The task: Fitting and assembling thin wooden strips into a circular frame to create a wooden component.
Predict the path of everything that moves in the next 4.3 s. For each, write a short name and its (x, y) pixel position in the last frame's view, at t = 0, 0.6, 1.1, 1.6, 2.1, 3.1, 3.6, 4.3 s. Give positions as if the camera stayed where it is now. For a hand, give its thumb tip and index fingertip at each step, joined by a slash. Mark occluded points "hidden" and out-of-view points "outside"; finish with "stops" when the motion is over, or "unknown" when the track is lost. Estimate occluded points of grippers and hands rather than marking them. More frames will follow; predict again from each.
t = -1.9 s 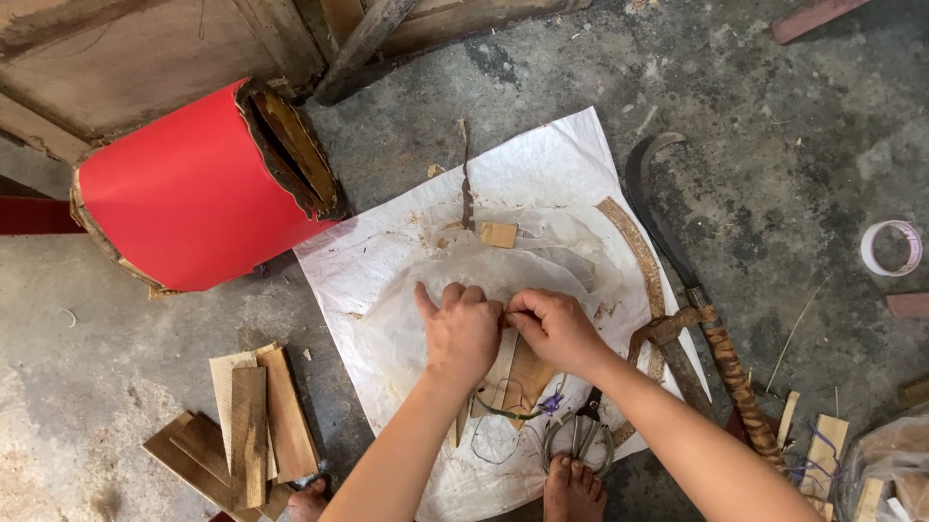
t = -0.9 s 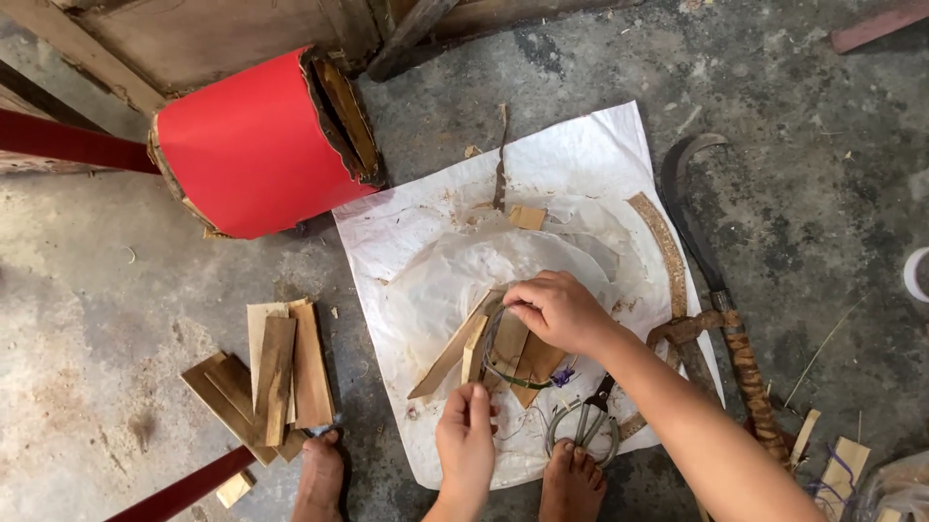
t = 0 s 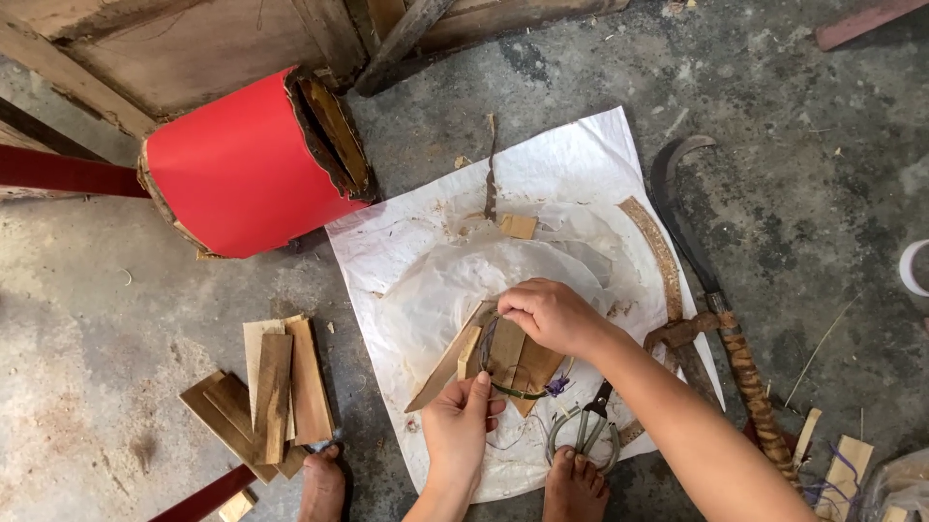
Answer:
wooden slats tied to a bamboo hoop: (505, 354) (471, 336) (509, 359) stops
left hand: (483, 378)/(494, 389) (540, 344)/(530, 349) (491, 330)/(493, 322) (499, 315)/(499, 317) (499, 320)/(502, 320) (486, 290)/(485, 289) (494, 308)/(486, 303) (522, 322)/(516, 322)
right hand: (509, 313)/(507, 314) (520, 334)/(501, 314) (516, 310)/(513, 312) (519, 314)/(526, 325) (519, 312)/(526, 314) (522, 315)/(530, 320) (534, 314)/(541, 320) (544, 312)/(543, 312)

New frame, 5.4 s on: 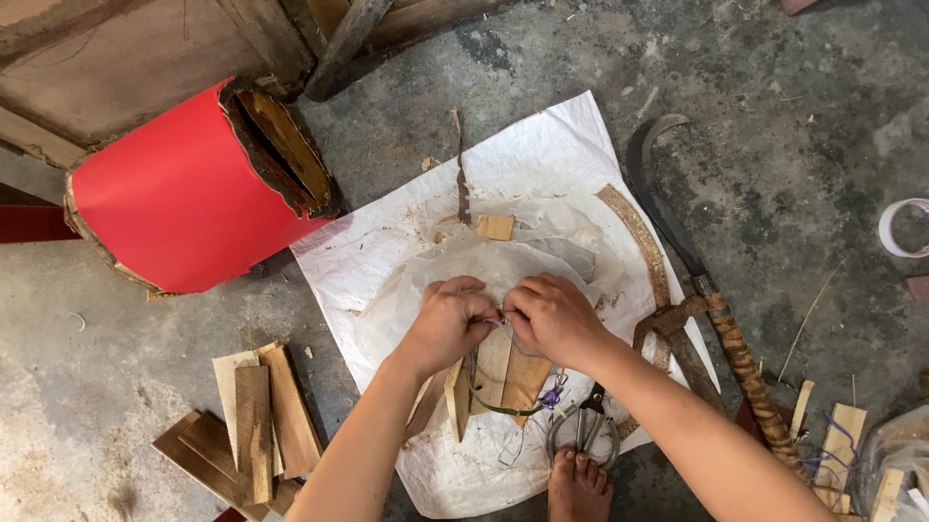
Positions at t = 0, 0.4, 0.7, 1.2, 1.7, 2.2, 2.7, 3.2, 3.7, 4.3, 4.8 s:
wooden slats tied to a bamboo hoop: (499, 371) (499, 373) (499, 372) (498, 375) (497, 373) (481, 382) (468, 386) (496, 377) stops
left hand: (488, 327)/(491, 325) (484, 325)/(490, 319) (485, 323)/(489, 316) (483, 323)/(487, 316) (482, 321)/(486, 316) (468, 324)/(474, 316) (449, 333)/(454, 320) (477, 321)/(479, 317) (482, 326)/(481, 327) (489, 323)/(486, 322) (473, 307)/(470, 306)
right hand: (511, 314)/(514, 314) (505, 313)/(510, 312) (510, 314)/(512, 315) (503, 321)/(504, 320) (503, 327)/(519, 321) (496, 327)/(494, 335) (469, 335)/(471, 329) (504, 319)/(500, 318) (509, 321)/(509, 314) (517, 332)/(522, 327) (510, 346)/(515, 343)

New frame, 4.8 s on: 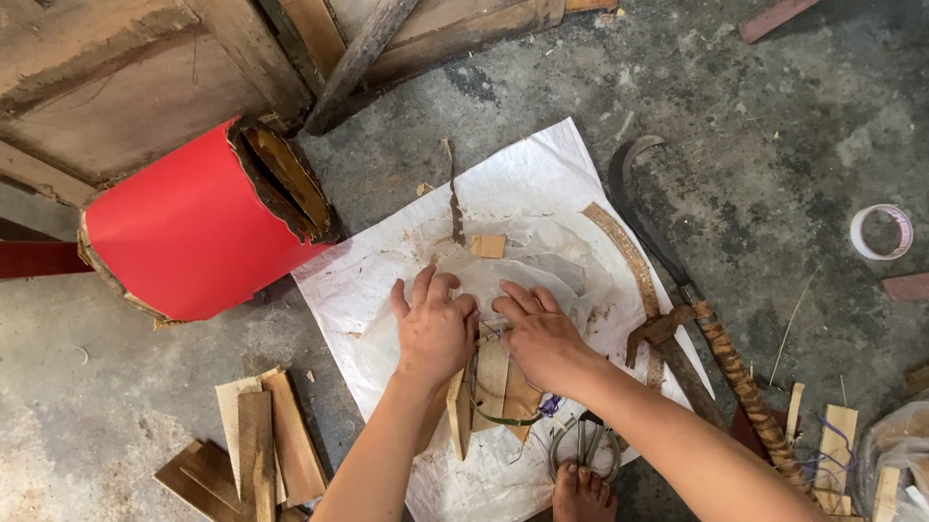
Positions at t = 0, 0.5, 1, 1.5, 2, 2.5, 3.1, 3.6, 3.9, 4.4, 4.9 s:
wooden slats tied to a bamboo hoop: (496, 383) (494, 383) (501, 388) (499, 414) (499, 414) (493, 402) (481, 394) (477, 378) (492, 387) (488, 382) (473, 363)
left hand: (472, 316)/(469, 315) (435, 359)/(430, 322) (408, 434)/(407, 420) (422, 440)/(413, 427) (462, 452)/(424, 413) (482, 421)/(419, 384) (454, 419)/(430, 387) (452, 407)/(429, 365) (479, 427)/(448, 363) (469, 416)/(445, 352) (448, 375)/(420, 352)
right hand: (509, 351)/(514, 349) (520, 325)/(527, 344) (564, 318)/(559, 332) (604, 322)/(585, 283) (598, 346)/(583, 319) (539, 391)/(550, 371) (539, 365)/(528, 360) (522, 353)/(518, 326) (532, 347)/(522, 337) (510, 360)/(503, 336) (510, 339)/(509, 308)

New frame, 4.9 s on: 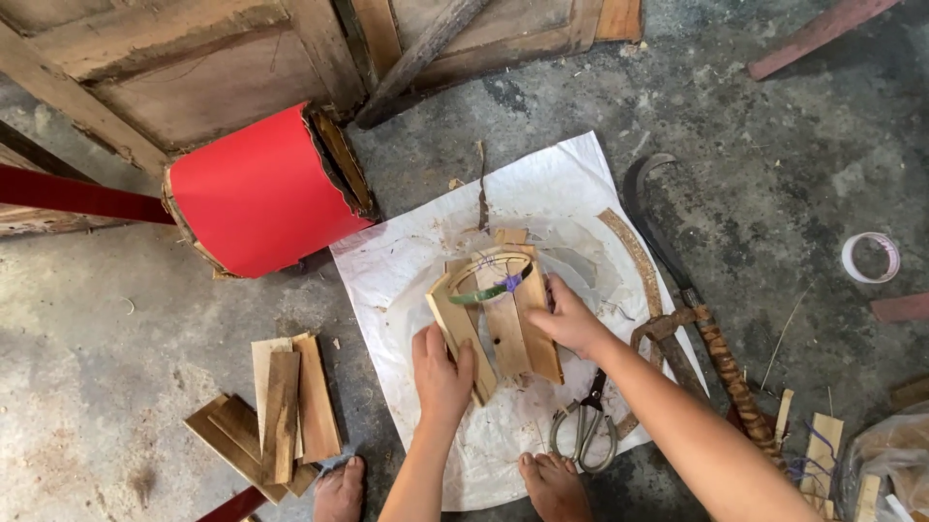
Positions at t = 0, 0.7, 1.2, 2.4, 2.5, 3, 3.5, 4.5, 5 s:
wooden slats tied to a bamboo hoop: (498, 322) (491, 321) (494, 326) (493, 329) (495, 328) (496, 328) (489, 325) (495, 341) (497, 338)
thin purple string: hidden hidden hidden hidden hidden (538, 285) (515, 334) hidden hidden
left hand: (468, 345)/(444, 322) (445, 336)/(431, 315) (467, 359)/(449, 314) (463, 357)/(448, 317) (464, 356)/(449, 317) (464, 347)/(447, 309) (464, 347)/(450, 310) (455, 339)/(453, 304) (468, 339)/(456, 306)
right hand: (528, 316)/(528, 289) (528, 311)/(533, 297) (527, 311)/(530, 301) (546, 308)/(549, 303) (554, 304)/(551, 306) (550, 292)/(537, 286) (516, 353)/(491, 340) (543, 349)/(543, 351) (543, 343)/(550, 342)

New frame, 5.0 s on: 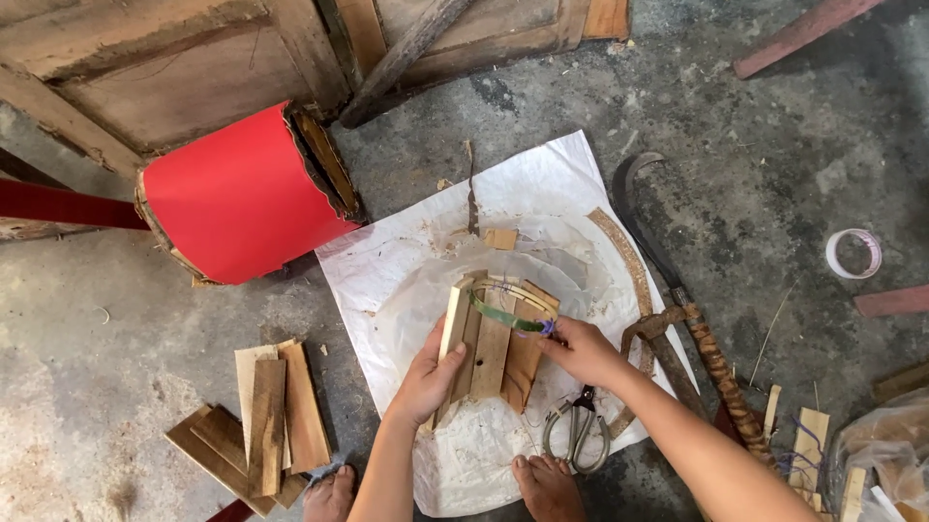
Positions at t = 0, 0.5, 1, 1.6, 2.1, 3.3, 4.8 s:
thin purple string: hidden (546, 328) (573, 308) (568, 319) (584, 466) (561, 412) hidden
left hand: (465, 344)/(451, 310) (463, 351)/(440, 310) (460, 354)/(440, 310) (601, 437)/(550, 373) (544, 445)/(551, 447) (554, 435)/(556, 444) (525, 331)/(533, 328)
right hand: (540, 345)/(546, 345) (553, 340)/(554, 335) (597, 288)/(580, 299) (599, 295)/(581, 305) (627, 252)/(606, 257) (606, 369)/(576, 363) (553, 304)/(551, 308)

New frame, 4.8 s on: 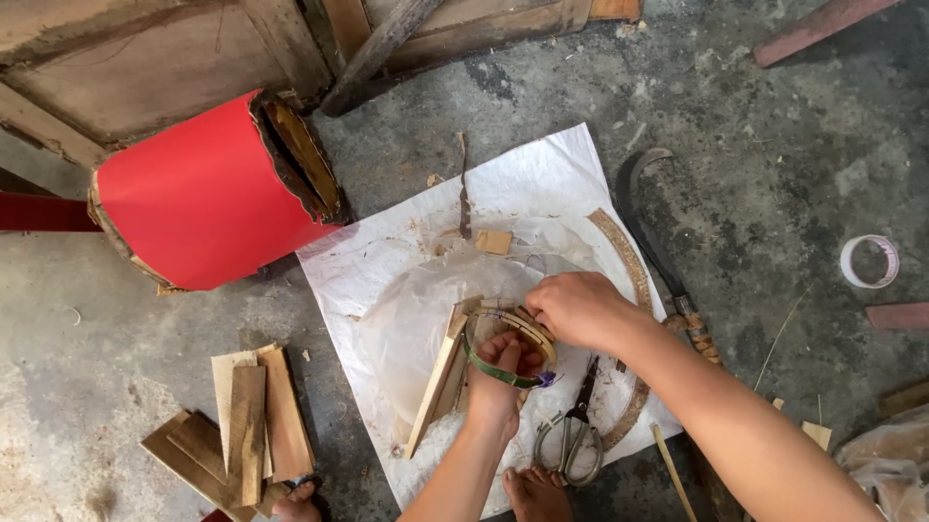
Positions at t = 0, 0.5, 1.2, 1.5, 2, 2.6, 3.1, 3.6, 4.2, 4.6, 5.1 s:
wooden slats tied to a bamboo hoop: (482, 365) (483, 362) (481, 365) (481, 366) (484, 365) (485, 366) (490, 367) (499, 373) stops
thin purple string: hidden hidden hidden hidden hidden hidden (508, 261) (533, 472) (542, 471) (536, 456) (529, 403)
left hand: (515, 342)/(524, 338) (526, 348)/(541, 354) (522, 345)/(525, 340) (512, 339)/(510, 334) (504, 339)/(499, 330) (511, 341)/(508, 337) (505, 373)/(505, 367) (505, 475)/(520, 476) (509, 493)/(521, 492) (526, 479)/(523, 469) (528, 411)/(525, 395)
right hand: (546, 317)/(543, 319) (559, 314)/(560, 319) (547, 325)/(553, 328) (526, 306)/(539, 317) (507, 293)/(519, 313) (511, 302)/(501, 312) (538, 282)/(531, 285) (572, 349)/(577, 355) (553, 420)/(539, 414) (551, 453)/(541, 457) (501, 490)/(503, 478)

